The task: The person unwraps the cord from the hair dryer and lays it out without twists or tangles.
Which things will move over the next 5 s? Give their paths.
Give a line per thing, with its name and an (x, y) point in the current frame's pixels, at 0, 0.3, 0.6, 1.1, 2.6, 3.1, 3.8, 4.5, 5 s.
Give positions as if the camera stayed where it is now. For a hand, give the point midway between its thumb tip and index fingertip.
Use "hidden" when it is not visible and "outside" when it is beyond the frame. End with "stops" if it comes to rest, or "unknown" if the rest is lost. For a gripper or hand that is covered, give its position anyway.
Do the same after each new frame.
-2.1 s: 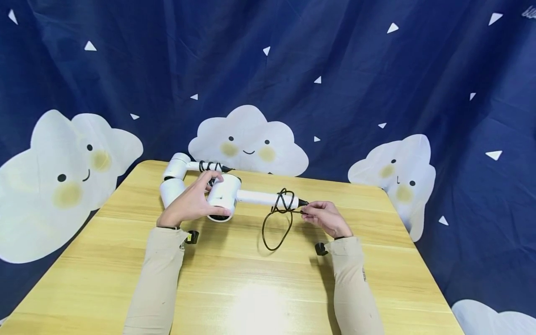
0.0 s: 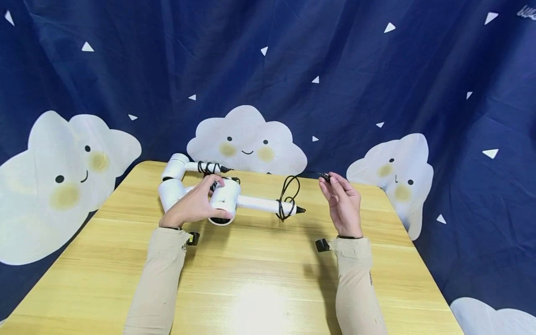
white hair dryer with black cord: (246, 202) (246, 202) (246, 203) (245, 199) (241, 193) (242, 195) (243, 198) (236, 191) (232, 188)
left hand: (225, 201) (225, 202) (225, 202) (223, 199) (217, 195) (217, 196) (219, 198) (210, 194) (206, 191)
right hand: (330, 176) (335, 174) (334, 174) (309, 191) (300, 212) (305, 205) (315, 191) (329, 183) (338, 181)

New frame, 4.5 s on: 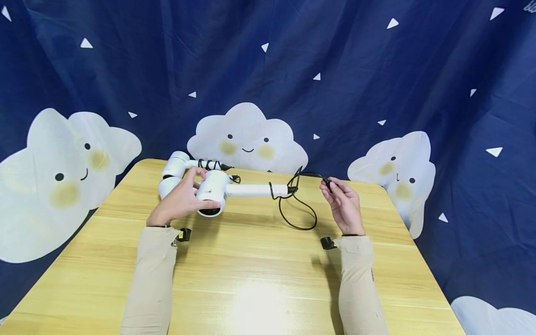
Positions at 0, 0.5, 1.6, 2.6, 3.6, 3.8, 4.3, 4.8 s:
right hand: (330, 182) (339, 179) (327, 182) (322, 187) (299, 196) (302, 198) (301, 197) (306, 188)

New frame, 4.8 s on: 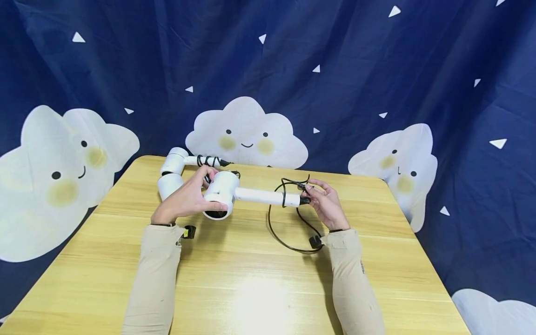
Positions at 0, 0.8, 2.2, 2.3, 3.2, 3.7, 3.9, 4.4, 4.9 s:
white hair dryer with black cord: (243, 194) (237, 187) (248, 197) (248, 199) (242, 197) (246, 202) (246, 201) (240, 202) (232, 189)
right hand: (306, 184) (324, 178) (296, 192) (298, 191) (324, 178) (338, 172) (339, 174) (368, 192) (306, 200)

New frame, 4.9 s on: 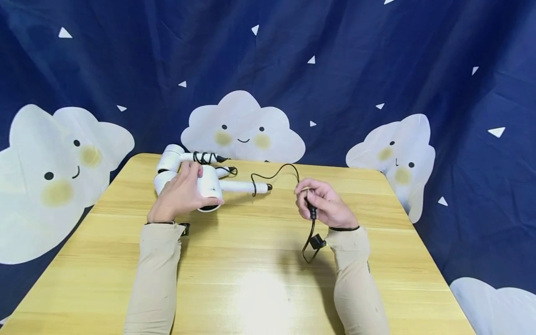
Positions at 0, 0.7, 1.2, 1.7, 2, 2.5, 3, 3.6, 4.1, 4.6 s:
white hair dryer with black cord: (228, 186) (219, 163) (224, 159) (242, 179) (246, 188) (238, 196) (221, 209) (198, 221) (188, 225) (182, 223)
left hand: (209, 189) (199, 176) (200, 170) (214, 183) (218, 189) (214, 195) (195, 209) (170, 222) (162, 225) (158, 225)
right hand: (302, 196) (280, 211) (294, 200) (298, 174) (301, 188) (322, 200) (343, 199) (393, 219) (406, 239) unknown

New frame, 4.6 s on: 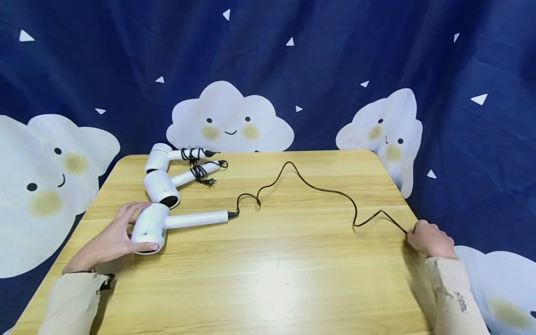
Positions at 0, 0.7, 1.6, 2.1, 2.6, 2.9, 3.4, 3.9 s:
white hair dryer with black cord: (174, 221) (163, 221) (164, 217) (159, 224) stops
left hand: (149, 226) (143, 224) (140, 221) (136, 210) (117, 170) (121, 169) (133, 178) (146, 184)

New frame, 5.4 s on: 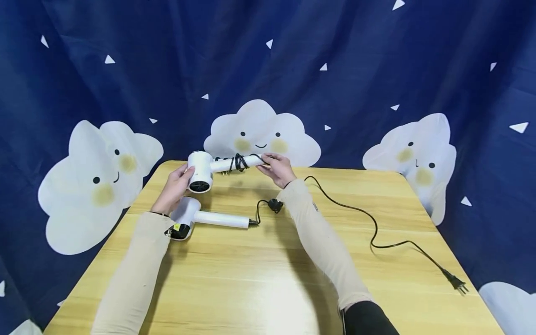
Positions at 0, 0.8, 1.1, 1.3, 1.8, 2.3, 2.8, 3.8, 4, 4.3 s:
white hair dryer with black cord: (217, 167) (259, 176) (265, 179) (264, 180) (261, 185) (259, 187) (261, 188) (267, 193) (268, 195) (270, 198)
left hand: (188, 163) (230, 169) (239, 172) (245, 180) (248, 188) (247, 190) (247, 191) (253, 196) (255, 197) (258, 200)
right hand: (261, 155) (303, 171) (309, 176) (308, 178) (304, 180) (305, 181) (309, 184) (294, 198) (298, 196) (304, 190)

